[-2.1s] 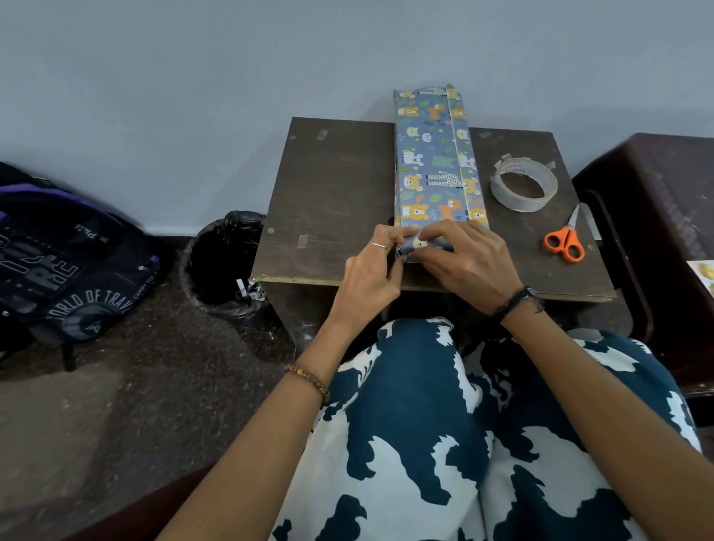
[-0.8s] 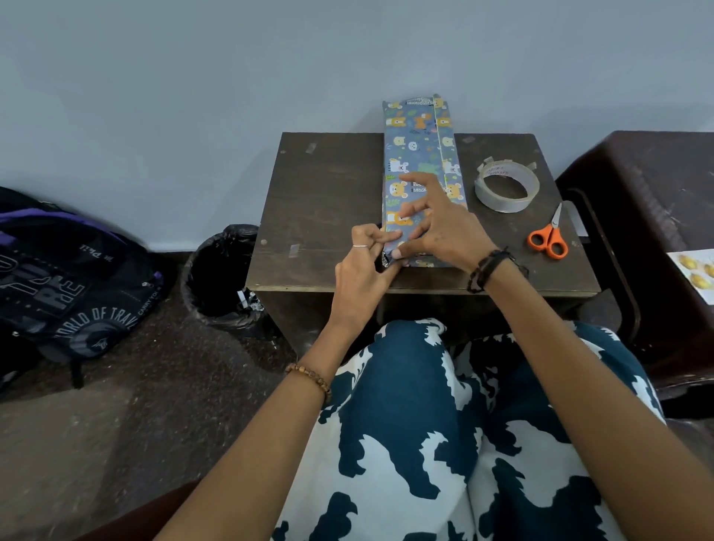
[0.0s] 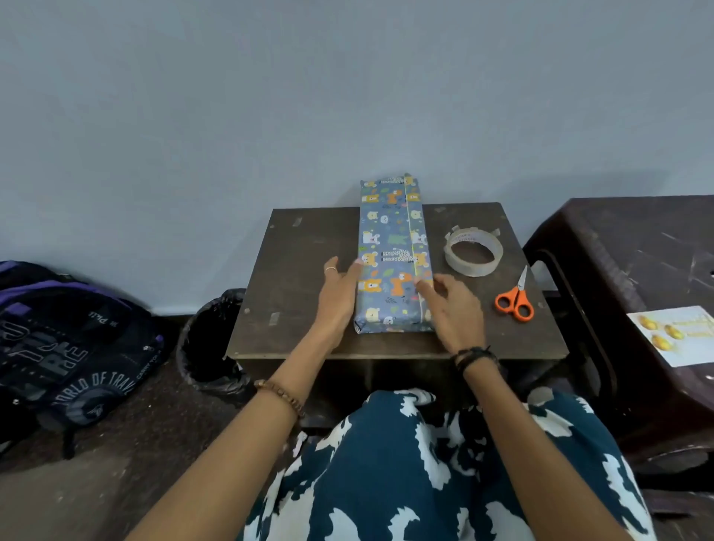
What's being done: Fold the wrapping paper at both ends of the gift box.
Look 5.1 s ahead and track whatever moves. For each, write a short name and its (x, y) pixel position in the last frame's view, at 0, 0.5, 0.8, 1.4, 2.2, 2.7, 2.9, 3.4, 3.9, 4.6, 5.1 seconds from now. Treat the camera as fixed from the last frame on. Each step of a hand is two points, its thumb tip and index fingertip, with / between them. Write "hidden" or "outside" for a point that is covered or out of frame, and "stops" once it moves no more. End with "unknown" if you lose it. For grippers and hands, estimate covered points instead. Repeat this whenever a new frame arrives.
gift box in blue animal-print wrapping paper: (393, 251) (392, 234) (443, 215) (443, 204) (413, 250) (385, 271) (384, 275) (384, 273) stops
left hand: (359, 258)/(341, 252) (369, 249)/(372, 243) (398, 224)/(402, 208) (404, 208)/(356, 216) (389, 262)/(380, 231) (349, 305)/(355, 287) (338, 343)/(358, 310) (362, 350)/(371, 322) (361, 342)/(365, 332) stops
right hand: (415, 279)/(422, 286) (427, 255)/(444, 237) (505, 189)/(519, 182) (455, 241)/(488, 216) (449, 291)/(454, 277) (436, 301)/(422, 296) (455, 335)/(432, 310) (447, 336)/(439, 308) (431, 331)/(431, 307) (416, 339)/(432, 316) (427, 340)/(425, 315)

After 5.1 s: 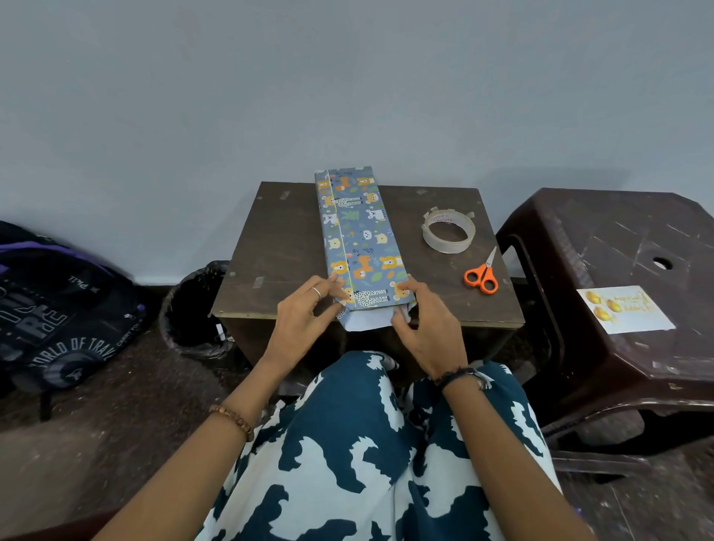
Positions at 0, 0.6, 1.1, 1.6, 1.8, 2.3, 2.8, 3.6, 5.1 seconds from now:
right hand: (399, 307)/(399, 285) (360, 298)/(360, 292) (352, 297)/(360, 290) (350, 301)/(353, 303) (370, 304)/(359, 298) (416, 305)/(404, 277) (408, 294)/(405, 279) (411, 299)/(402, 297) (412, 294)/(399, 294)

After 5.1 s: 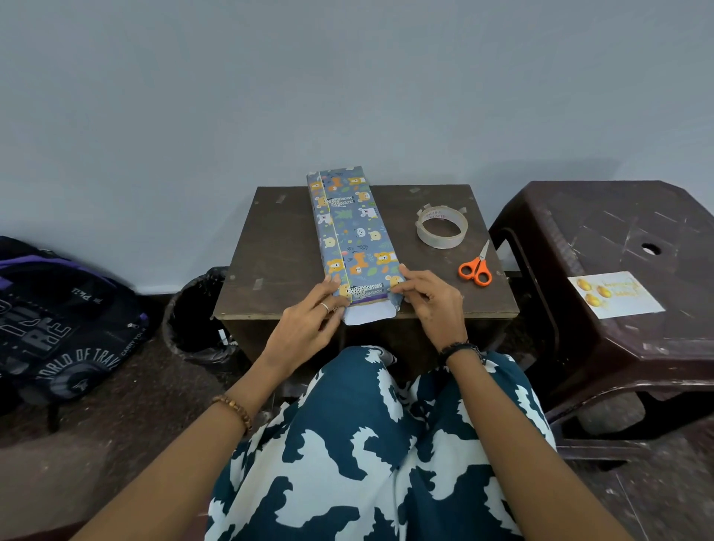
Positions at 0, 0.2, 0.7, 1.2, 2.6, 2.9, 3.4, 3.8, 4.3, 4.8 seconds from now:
gift box in blue animal-print wrapping paper: (351, 238) (352, 237) (353, 237) (355, 236) (354, 231) (354, 231) (351, 233) (352, 232) (347, 227) (346, 222)
left hand: (341, 308)/(346, 300) (352, 325)/(344, 302) (351, 312)/(342, 303) (344, 307)/(343, 303) (386, 294)/(391, 260) (385, 289)/(392, 260) (385, 287)/(389, 259) (384, 287)/(389, 259) (384, 280)/(387, 253) (385, 278)/(387, 252)
right hand: (408, 288)/(396, 289) (410, 289)/(396, 289) (392, 324)/(395, 292) (391, 303)/(396, 291) (401, 288)/(396, 294) (400, 288)/(399, 291) (397, 284)/(406, 275) (396, 297)/(399, 268) (410, 262)/(399, 251) (424, 241)/(435, 225)

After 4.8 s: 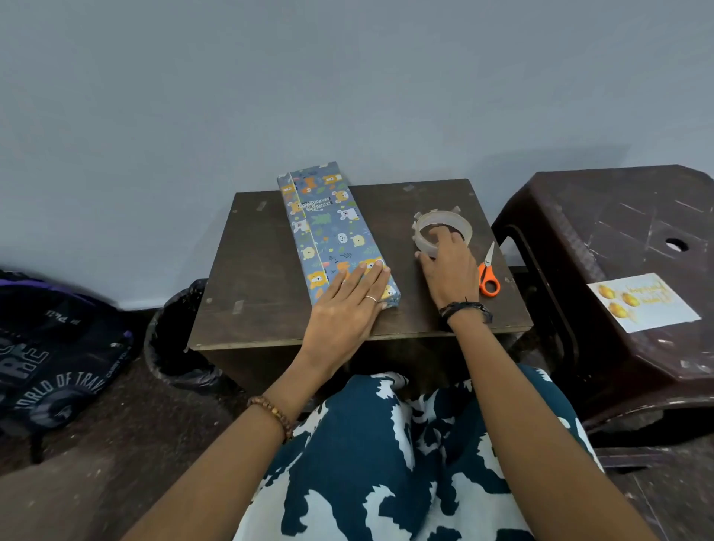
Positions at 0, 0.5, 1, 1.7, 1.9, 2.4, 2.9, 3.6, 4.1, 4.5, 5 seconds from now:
right hand: (423, 249)/(434, 230) (427, 242)/(438, 240) (423, 259)/(424, 258) (407, 304)/(405, 302) (402, 306)/(401, 307) (397, 303)/(395, 306) (397, 300)/(396, 300) (403, 290)/(411, 273) (425, 240)/(418, 236) (428, 252)/(431, 240) (420, 244)/(427, 250)

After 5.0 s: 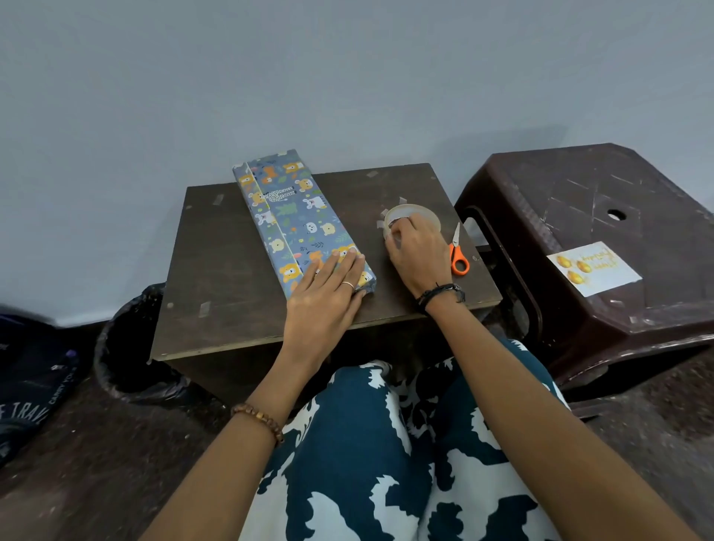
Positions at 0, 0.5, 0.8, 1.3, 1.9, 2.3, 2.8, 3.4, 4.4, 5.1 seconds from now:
left hand: (359, 283)/(355, 254) (358, 284)/(354, 255) (357, 284)/(354, 254) (356, 285)/(354, 255) (357, 287)/(355, 256) (357, 285)/(355, 264) (306, 320)/(289, 281) (298, 318)/(296, 298) (290, 304)/(282, 283) (289, 307)/(285, 290)
right hand: (390, 229)/(396, 235) (388, 225)/(394, 234) (390, 229)/(397, 230) (399, 258)/(392, 257) (394, 233)/(401, 234) (371, 274)/(370, 243) (359, 283)/(347, 250) (323, 308)/(310, 284) (309, 290)/(310, 269) (302, 308)/(304, 303)

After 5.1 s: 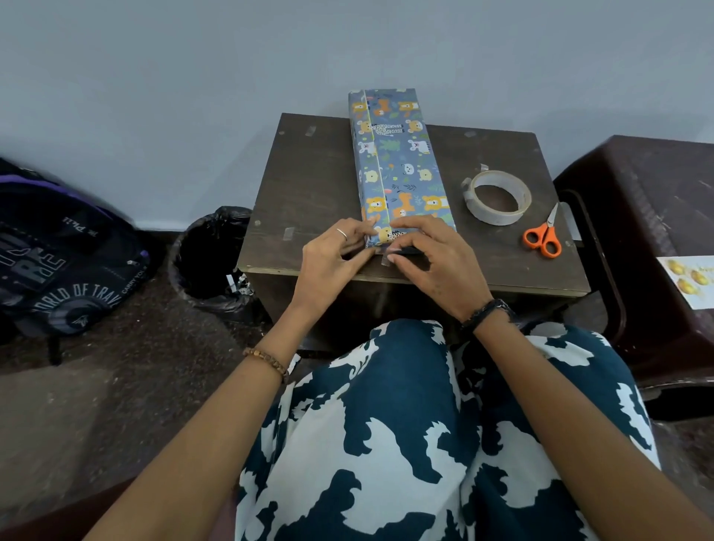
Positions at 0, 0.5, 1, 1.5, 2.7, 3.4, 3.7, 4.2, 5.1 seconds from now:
left hand: (374, 250)/(376, 231) (369, 247)/(373, 231) (367, 246)/(372, 230) (364, 245)/(370, 232) (365, 246)/(370, 230) (378, 246)/(370, 229) (377, 245)/(369, 235) (375, 230)/(370, 233) (385, 230)/(377, 231)
right hand: (391, 252)/(391, 247) (381, 242)/(382, 244) (379, 241)/(381, 244) (384, 248)/(386, 250) (383, 244)/(386, 209) (371, 242)/(391, 182) (394, 217)/(407, 178) (471, 226)/(464, 212) (458, 229)/(461, 211)

